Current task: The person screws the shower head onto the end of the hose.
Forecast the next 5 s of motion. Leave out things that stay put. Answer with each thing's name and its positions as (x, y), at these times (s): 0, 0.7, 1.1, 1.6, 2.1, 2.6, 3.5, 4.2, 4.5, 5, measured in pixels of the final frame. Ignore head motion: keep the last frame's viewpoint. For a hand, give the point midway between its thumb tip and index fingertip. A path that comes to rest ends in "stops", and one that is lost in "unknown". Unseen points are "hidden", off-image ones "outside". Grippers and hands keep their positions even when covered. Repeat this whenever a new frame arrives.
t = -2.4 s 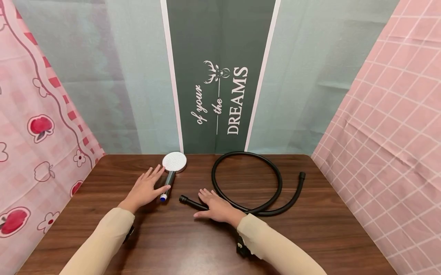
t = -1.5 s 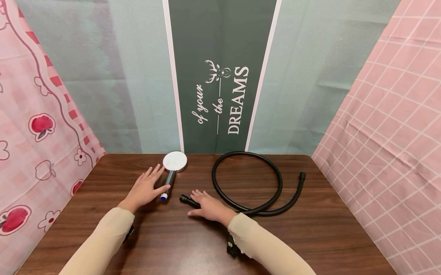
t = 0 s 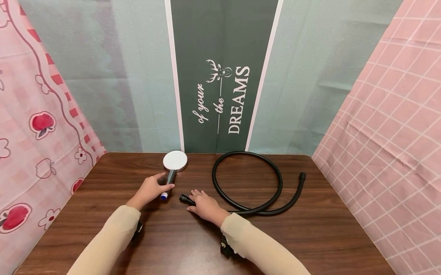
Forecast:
white and chrome shower head: (173, 170) (173, 170) (173, 171) (173, 170) (174, 170) (174, 170) (167, 157) (165, 148) (165, 147) (160, 146)
left hand: (171, 180) (173, 182) (172, 182) (175, 183) (179, 183) (180, 183) (176, 172) (175, 164) (176, 163) (175, 161)

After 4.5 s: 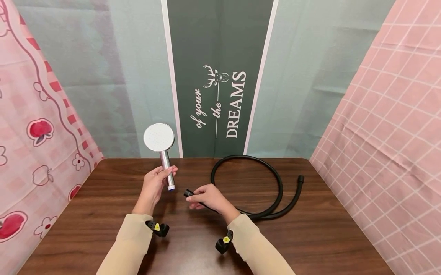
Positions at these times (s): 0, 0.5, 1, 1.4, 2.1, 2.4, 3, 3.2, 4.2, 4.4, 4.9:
white and chrome shower head: (163, 151) (158, 150) (157, 151) (155, 152) (155, 153) (155, 153) (155, 154) stops
right hand: (191, 201) (190, 201) (190, 199) (189, 201) (192, 199) (193, 198) (197, 194) (198, 194) (198, 195) (199, 193) (200, 191)

